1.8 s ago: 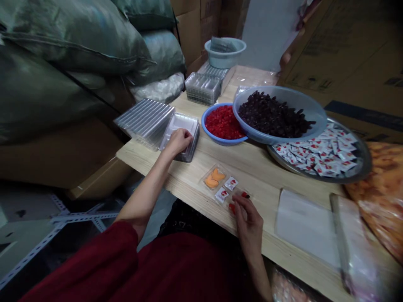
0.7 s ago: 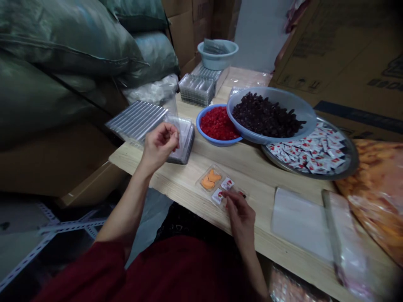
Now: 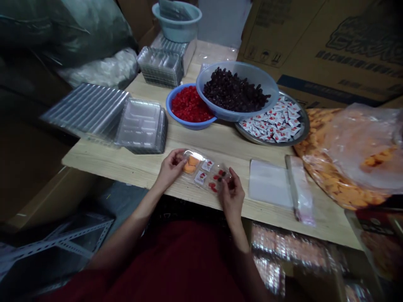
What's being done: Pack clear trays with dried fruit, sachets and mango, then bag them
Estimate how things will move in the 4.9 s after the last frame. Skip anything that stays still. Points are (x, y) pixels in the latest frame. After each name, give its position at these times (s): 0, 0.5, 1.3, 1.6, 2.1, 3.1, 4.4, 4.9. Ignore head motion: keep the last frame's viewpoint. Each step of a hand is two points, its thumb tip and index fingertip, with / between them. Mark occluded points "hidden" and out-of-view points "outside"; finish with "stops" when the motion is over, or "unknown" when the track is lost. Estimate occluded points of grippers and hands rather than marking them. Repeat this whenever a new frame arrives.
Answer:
clear tray filled with snacks: (205, 174) (205, 165) (211, 175) (211, 175) (224, 170) (239, 186) (259, 187) (272, 189)
clear plastic lid: (205, 170) (205, 166) (207, 175) (205, 174) (218, 169) (233, 185) (251, 186) (265, 187)
left hand: (188, 160)/(185, 150) (190, 154)/(189, 156) (198, 175)/(195, 170) (196, 175)/(192, 172) (208, 169)/(206, 167) (224, 183)/(219, 175) (239, 185)/(233, 179) (238, 186)/(240, 184)
right hand: (225, 179)/(229, 168) (226, 170)/(225, 161) (250, 183)/(253, 177) (254, 183)/(250, 184) (257, 182)/(257, 190) (259, 181)/(255, 180) (254, 204)/(248, 204) (250, 206)/(246, 205)

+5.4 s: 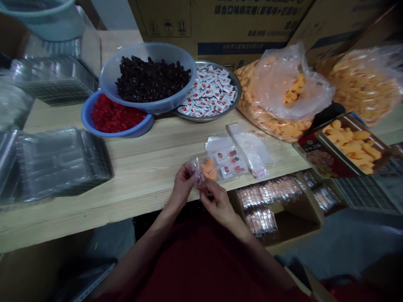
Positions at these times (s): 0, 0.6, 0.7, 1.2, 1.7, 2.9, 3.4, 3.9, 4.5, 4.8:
clear tray filled with snacks: (222, 164) (213, 169) (206, 174) (215, 178) (274, 215) hidden hidden hidden hidden hidden
clear plastic lid: (222, 164) (213, 169) (206, 174) (215, 178) (274, 215) hidden hidden hidden hidden hidden
clear plastic bag: (219, 164) (210, 169) (203, 171) (215, 177) (274, 215) hidden hidden hidden hidden hidden
clear compartment tray: hidden hidden hidden hidden hidden hidden hidden outside outside (61, 214)
left hand: (201, 172)/(196, 173) (191, 170)/(183, 169) (179, 165)/(171, 161) (199, 168)/(200, 161) (252, 202)/(257, 183) (191, 192)/(192, 187) outside outside outside (64, 233)/(71, 231)
right hand: (202, 193)/(198, 192) (211, 187)/(202, 172) (214, 182)/(207, 165) (222, 180)/(223, 166) (299, 223)/(289, 207) unknown

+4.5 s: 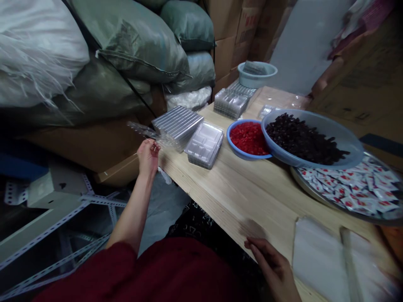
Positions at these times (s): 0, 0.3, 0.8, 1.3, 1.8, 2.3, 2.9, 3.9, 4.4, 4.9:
clear compartment tray: (151, 135) (222, 183) (242, 199) (245, 205) (249, 207) stops
left hand: (156, 141)/(154, 144) (209, 189)/(208, 190) (225, 171)/(225, 164) (248, 135)/(248, 134) (289, 142)/(290, 141) (277, 213)/(276, 215) (266, 211)/(266, 214) (256, 145)/(255, 141) (263, 151)/(261, 146) (263, 125)/(261, 123)
right hand: (254, 247)/(248, 242) (250, 215)/(247, 200) (269, 220)/(283, 213) (273, 231)/(280, 218) (267, 236)/(268, 223) (252, 246)/(252, 233) (263, 245)/(261, 231) (345, 182)/(340, 177) (286, 232)/(281, 225) (292, 241)/(287, 232)

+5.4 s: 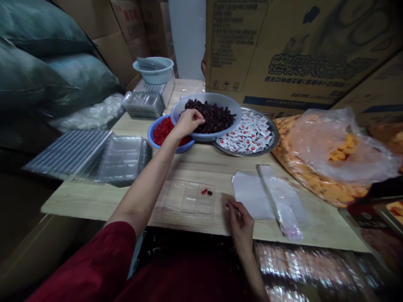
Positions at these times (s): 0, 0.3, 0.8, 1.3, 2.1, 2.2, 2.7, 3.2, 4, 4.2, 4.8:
left hand: (204, 120)/(202, 119) (207, 145)/(206, 140) (210, 202)/(213, 200) (186, 161)/(189, 160) (181, 142)/(184, 140) (180, 137)/(180, 136) (207, 214)/(208, 217) (200, 204)/(206, 202) (192, 196)/(195, 196) (200, 189)/(202, 188) (195, 177)/(193, 178)
right hand: (230, 207)/(227, 202) (232, 210)/(228, 204) (228, 207)/(225, 202) (225, 203)/(221, 200) (224, 206)/(220, 204) (225, 207)/(221, 204) (223, 210)/(219, 209) (243, 171)/(239, 168) (246, 135)/(251, 135) (247, 135)/(251, 140) (212, 182)/(210, 179)

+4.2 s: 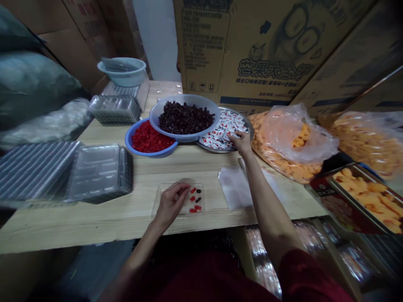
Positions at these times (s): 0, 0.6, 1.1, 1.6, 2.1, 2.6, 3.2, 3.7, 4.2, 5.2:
white and red sachet: hidden (184, 180) (183, 188) (186, 188) stops
white and red sachet: hidden (201, 180) (192, 195) (184, 207) stops
orange mango piece: hidden hidden hidden hidden hidden hidden (305, 137) (212, 178) (168, 190) (174, 187)
left hand: (188, 190)/(191, 189) (182, 179)/(180, 180) (185, 191)/(184, 186) (183, 203)/(186, 201) (180, 201)/(182, 197) (178, 203)/(178, 198) (174, 202)/(174, 198) (194, 190)/(190, 179) (166, 190)/(164, 186) (171, 194)/(172, 189)
right hand: (226, 133)/(231, 137) (199, 180)/(197, 179) (192, 198)/(192, 193) (209, 194)/(207, 190) (243, 171)/(240, 165) unknown

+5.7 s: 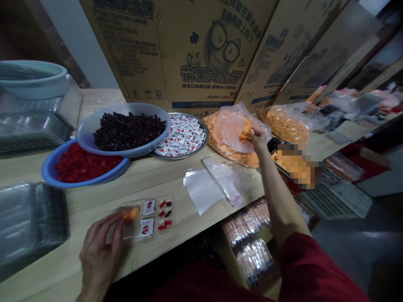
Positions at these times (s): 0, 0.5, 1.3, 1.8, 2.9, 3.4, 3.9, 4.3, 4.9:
orange mango piece: (249, 134) (227, 154) (168, 207) (128, 219) (129, 226) stops
orange mango piece: hidden hidden (176, 206) (158, 212) (239, 144) (244, 126) hidden hidden hidden
left hand: (123, 224)/(124, 217) (121, 224)/(122, 218) (165, 200)/(168, 194) (118, 217)/(117, 210) (123, 226)/(130, 218) (112, 221)/(111, 209) (156, 212)/(157, 194) (108, 223)/(112, 215) outside

